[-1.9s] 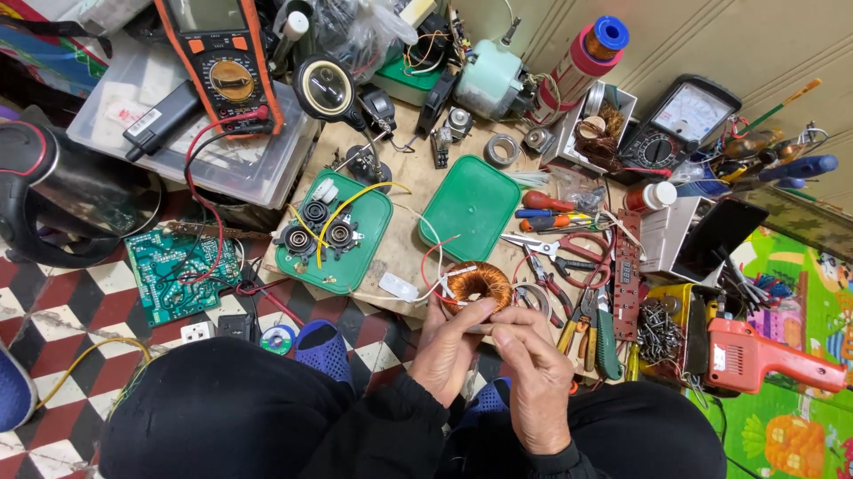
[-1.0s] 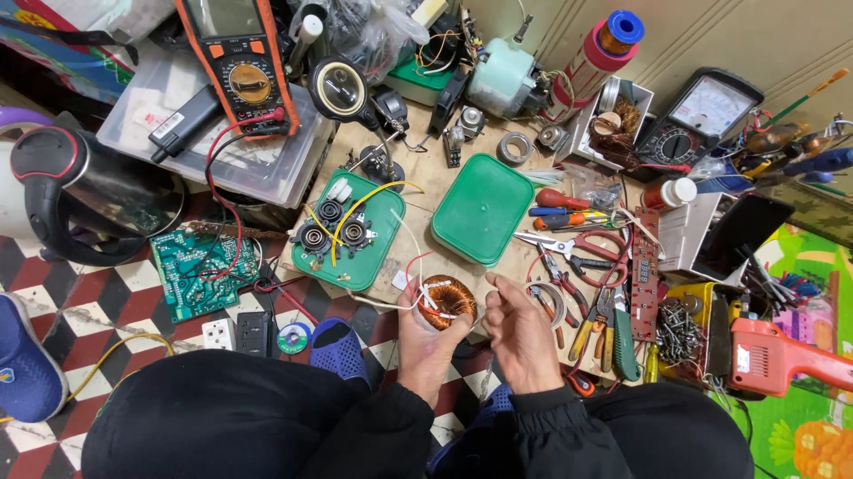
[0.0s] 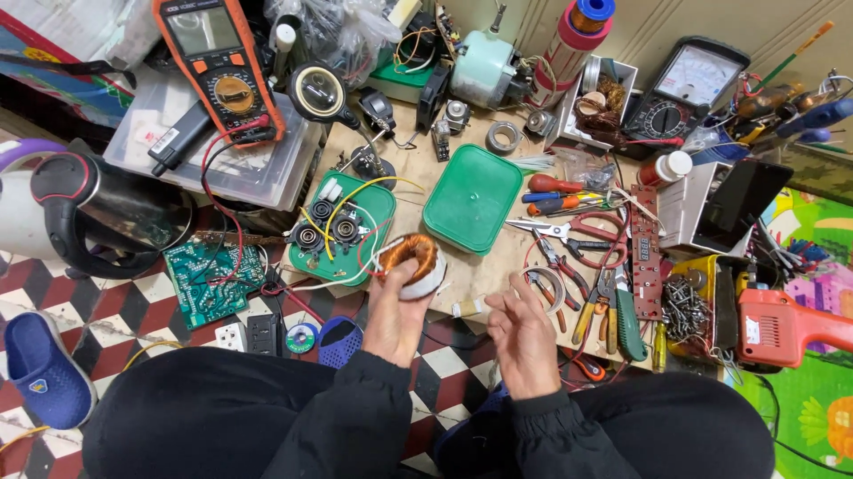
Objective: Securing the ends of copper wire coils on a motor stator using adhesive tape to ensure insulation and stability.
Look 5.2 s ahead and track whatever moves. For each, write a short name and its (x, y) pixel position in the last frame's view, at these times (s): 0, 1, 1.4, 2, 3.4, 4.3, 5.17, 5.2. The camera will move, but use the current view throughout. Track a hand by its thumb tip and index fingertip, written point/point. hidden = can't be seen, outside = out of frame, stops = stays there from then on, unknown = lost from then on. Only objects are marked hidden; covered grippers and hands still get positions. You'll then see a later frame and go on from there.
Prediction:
toroidal copper coil with white tape and lead wires: (412, 265) (415, 250) (400, 243) (420, 256) (471, 270) (486, 285) stops
small white shuttle wound with thin wire: (468, 307) (464, 314) (495, 280) (519, 260) (475, 272) (489, 287) (486, 280) (486, 280)
left hand: (410, 269)/(407, 247) (420, 255)/(405, 224) (391, 252)/(389, 224) (385, 267)/(413, 233) (482, 295)/(464, 242) (500, 316)/(468, 253) stops
right hand: (513, 300)/(513, 274) (454, 300)/(477, 318) (503, 270)/(508, 278) (531, 251)/(527, 238) (526, 261)/(501, 259) (526, 277)/(508, 267) (492, 288)/(492, 263) (492, 288)/(491, 264)

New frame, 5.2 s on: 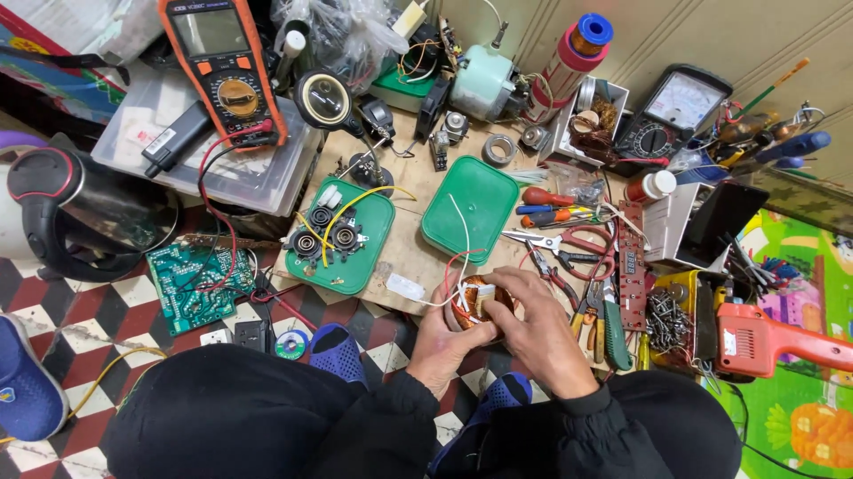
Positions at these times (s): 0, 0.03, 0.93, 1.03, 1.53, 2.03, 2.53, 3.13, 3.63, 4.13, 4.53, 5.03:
toroidal copper coil with white tape and lead wires: (477, 303) (477, 304) (484, 307) (484, 308) (494, 305) (491, 303) (495, 302) (497, 304) (496, 302) (491, 297) (467, 287) (467, 283)
small white shuttle wound with thin wire: (484, 298) (484, 298) (532, 146) (529, 147) (554, 136) (587, 131) (609, 131) (591, 138) (567, 166) (538, 184) (516, 309) (519, 416)
left hand: (491, 332)/(463, 273) (491, 333)/(463, 273) (493, 326)/(473, 283) (493, 324)/(478, 283) (480, 318)/(483, 280) (480, 322)/(480, 289) (482, 332)/(477, 267) (486, 335)/(481, 270) (488, 333)/(479, 265) (488, 326)/(473, 267) (463, 297)/(459, 278) (461, 288)/(455, 265)
right hand: (490, 307)/(489, 282) (490, 306)/(489, 282) (550, 138)/(550, 135) (548, 138)/(549, 134) (570, 128)/(574, 119) (602, 121)/(616, 118) (627, 121)/(643, 110) (605, 127)/(625, 120) (584, 155)/(599, 148) (551, 175)/(557, 172) (529, 313)/(535, 288) (536, 417)/(534, 400)

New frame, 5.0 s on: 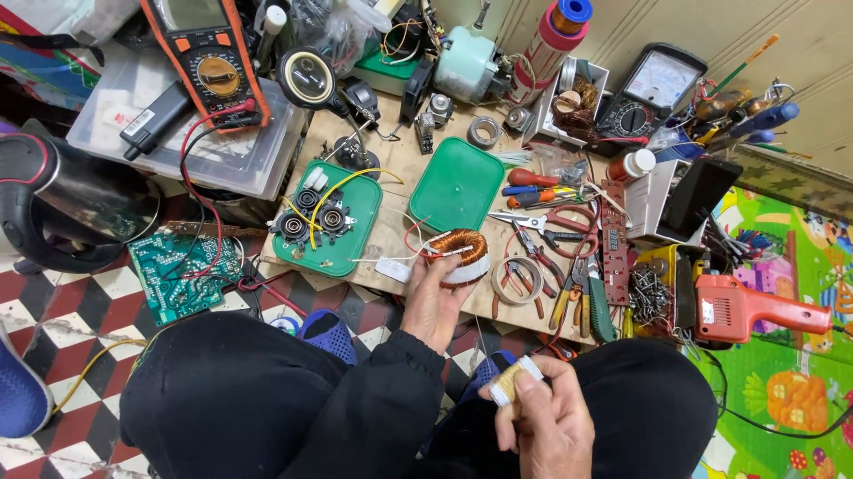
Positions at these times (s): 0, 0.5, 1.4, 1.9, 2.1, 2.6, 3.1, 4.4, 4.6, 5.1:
toroidal copper coil with white tape and lead wires: (457, 257) (475, 258) (483, 267) (475, 271) (474, 272) (455, 263) (467, 264) (481, 272) stops
small white shuttle wound with thin wire: (513, 382) (527, 361) (544, 356) (516, 327) (500, 321) (470, 298) hidden (477, 262) (478, 264) (511, 198)
left hand: (452, 262)/(445, 240) (469, 267)/(472, 248) (441, 253)/(490, 257) (451, 258)/(476, 259) (453, 259)/(475, 256) (463, 266)/(460, 253) (487, 282)/(471, 246) (510, 301)/(462, 245) (520, 301)/(470, 240) (516, 308)/(469, 245)
right hand: (530, 381)/(527, 366) (543, 354)/(534, 351) (557, 347)/(543, 334) (523, 319)/(517, 303) (506, 312)/(503, 312) (482, 292)/(476, 281) (492, 289)/(486, 284) (529, 254)/(531, 239) (467, 256)/(472, 234) (524, 159)/(511, 168)

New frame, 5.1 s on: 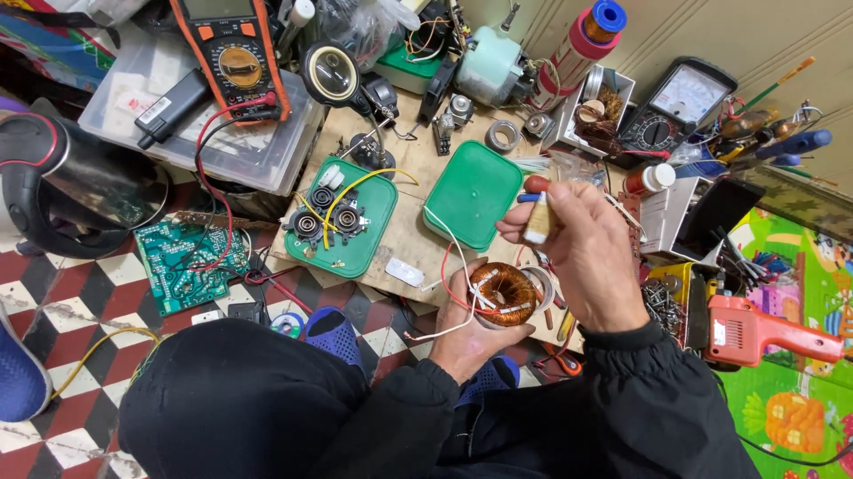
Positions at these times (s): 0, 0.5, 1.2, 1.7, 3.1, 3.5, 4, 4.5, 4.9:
toroidal copper coil with white tape and lead wires: (503, 295) (508, 305) (515, 312) (515, 312) (528, 308) (524, 306) (518, 301) stops
small white shuttle wound with thin wire: (540, 220) (570, 195) (575, 188) (569, 197) (599, 327) (587, 338) (554, 382) (570, 384) (558, 369)
left hand: (533, 331)/(487, 261) (542, 343)/(498, 265) (550, 354)/(511, 271) (551, 353)/(512, 271) (523, 333)/(520, 273) (517, 324)/(510, 272) (500, 311)/(497, 267) (504, 322)/(494, 263) (509, 322)/(497, 265)
right hand: (558, 182)/(543, 189) (561, 170)/(554, 166) (559, 175)/(547, 166) (551, 189)/(536, 180) (603, 284)/(587, 269) (592, 297)/(579, 287) (566, 346)/(558, 335) (584, 352)/(577, 339) (574, 341)/(568, 329)

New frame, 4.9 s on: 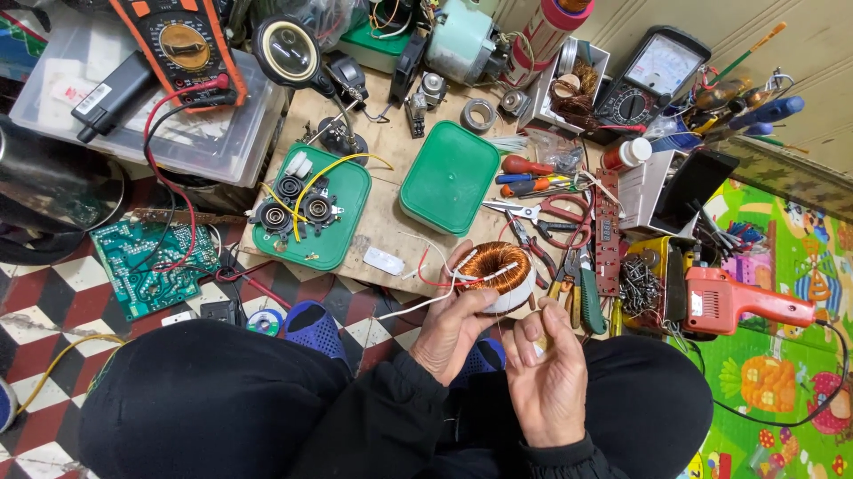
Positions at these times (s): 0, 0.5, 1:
small white shuttle wound with thin wire: (537, 342) (545, 329) (544, 323)
left hand: (486, 298)/(474, 243) (501, 300)/(507, 269) (497, 294)/(506, 271)
right hand: (552, 313)/(545, 302) (554, 299)/(546, 290) (550, 291)/(539, 280)

